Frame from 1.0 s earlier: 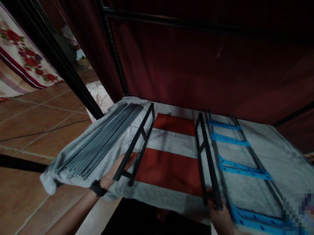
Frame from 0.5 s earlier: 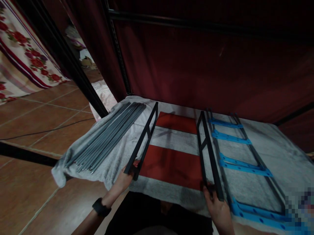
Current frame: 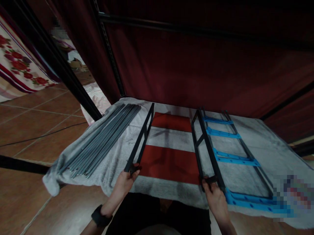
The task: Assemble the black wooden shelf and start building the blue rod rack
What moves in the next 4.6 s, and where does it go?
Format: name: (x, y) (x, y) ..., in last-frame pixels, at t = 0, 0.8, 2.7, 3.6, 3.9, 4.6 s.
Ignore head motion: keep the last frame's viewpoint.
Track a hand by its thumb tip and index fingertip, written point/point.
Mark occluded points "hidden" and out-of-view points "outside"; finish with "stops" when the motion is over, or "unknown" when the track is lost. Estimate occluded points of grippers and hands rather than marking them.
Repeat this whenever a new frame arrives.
reddish-brown wooden shelf board: (168, 164) (168, 164) (171, 169) (168, 175) (166, 174) (165, 175)
left hand: (139, 170)/(139, 165) (135, 175)/(133, 169) (183, 163)/(181, 160) (188, 176)/(191, 171) (194, 180)/(204, 167) (208, 182)/(222, 179)

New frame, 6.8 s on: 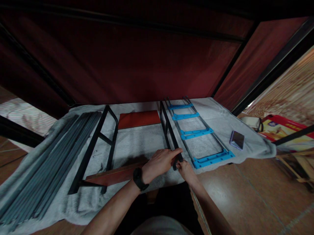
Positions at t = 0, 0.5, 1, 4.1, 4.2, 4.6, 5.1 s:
reddish-brown wooden shelf board: (132, 173) (131, 173) (131, 173) (145, 173) (143, 172) (130, 173) (132, 173)
small dark screw: hidden hidden hidden hidden (117, 158) (194, 132) (188, 151)
left hand: (175, 159)/(183, 153) (174, 160)/(183, 153) (175, 159)/(182, 152) (179, 165)/(184, 161) (177, 166)/(182, 159) (171, 161)/(183, 154) (170, 160)/(180, 146)
right hand: (179, 166)/(174, 163) (179, 166)/(176, 157) (179, 164)/(176, 164) (109, 166)/(108, 171) (120, 158)/(118, 163) (192, 132)/(194, 130) (187, 152)/(186, 152)

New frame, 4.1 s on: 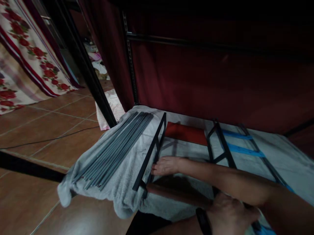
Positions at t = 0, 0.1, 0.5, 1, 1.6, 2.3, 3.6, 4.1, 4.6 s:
black metal side frame: (219, 158) (221, 158) (230, 159) (237, 164) stops
reddish-brown wooden shelf board: (189, 199) (188, 198) (182, 194) (188, 197) stops
small dark screw: hidden (167, 167) (296, 192) (272, 214) (266, 214) (255, 208) hidden (252, 205) (254, 207)
left hand: (248, 224)/(255, 220) (244, 223)/(253, 217) (237, 211)/(258, 210) (233, 206)/(251, 194) (238, 210)/(240, 204) (239, 211)/(242, 213) (242, 214)/(253, 198) (242, 213)/(251, 197) (241, 211)/(252, 197)
right hand: (157, 170)/(154, 174) (170, 169)/(166, 172) (296, 192)/(290, 187) (275, 216)/(264, 211) (273, 216)/(263, 211) (257, 209)/(246, 205) (252, 201)/(246, 220) (257, 209)/(250, 212) (264, 209)/(248, 206)

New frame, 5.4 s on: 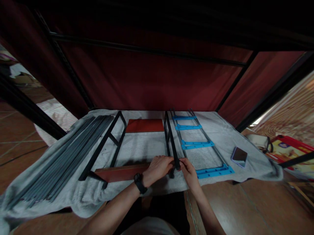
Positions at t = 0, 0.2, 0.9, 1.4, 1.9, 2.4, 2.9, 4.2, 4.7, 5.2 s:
right hand: (180, 162)/(178, 162) (179, 163)/(178, 165) (180, 161)/(179, 166) (180, 160)/(179, 164) (180, 162)/(179, 164) (180, 162)/(178, 163) (179, 161)/(178, 165) (174, 174)/(172, 169) (176, 173)/(173, 172) (171, 168)/(172, 171)

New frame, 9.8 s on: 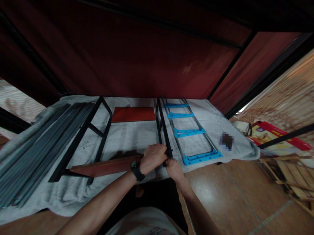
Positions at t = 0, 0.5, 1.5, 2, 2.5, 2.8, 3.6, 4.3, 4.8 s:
black metal side frame: (97, 131) (97, 131) (97, 131) (97, 131) (97, 131) (97, 131) (97, 131) (98, 138) (100, 138)
black metal side frame: (161, 125) (161, 125) (161, 125) (161, 125) (161, 125) (160, 125) (153, 125) (143, 130) (143, 130)
reddish-brown wooden shelf board: (119, 165) (119, 166) (120, 166) (120, 165) (121, 165) (121, 165) (118, 167) (125, 167) (118, 171)
right hand: (168, 163)/(165, 160) (175, 150)/(171, 151) (172, 150)/(173, 157) (172, 152)/(172, 156) (173, 152)/(170, 152) (172, 151)/(172, 156) (158, 156)/(154, 151) (111, 172)/(106, 166) (91, 177)/(79, 166)

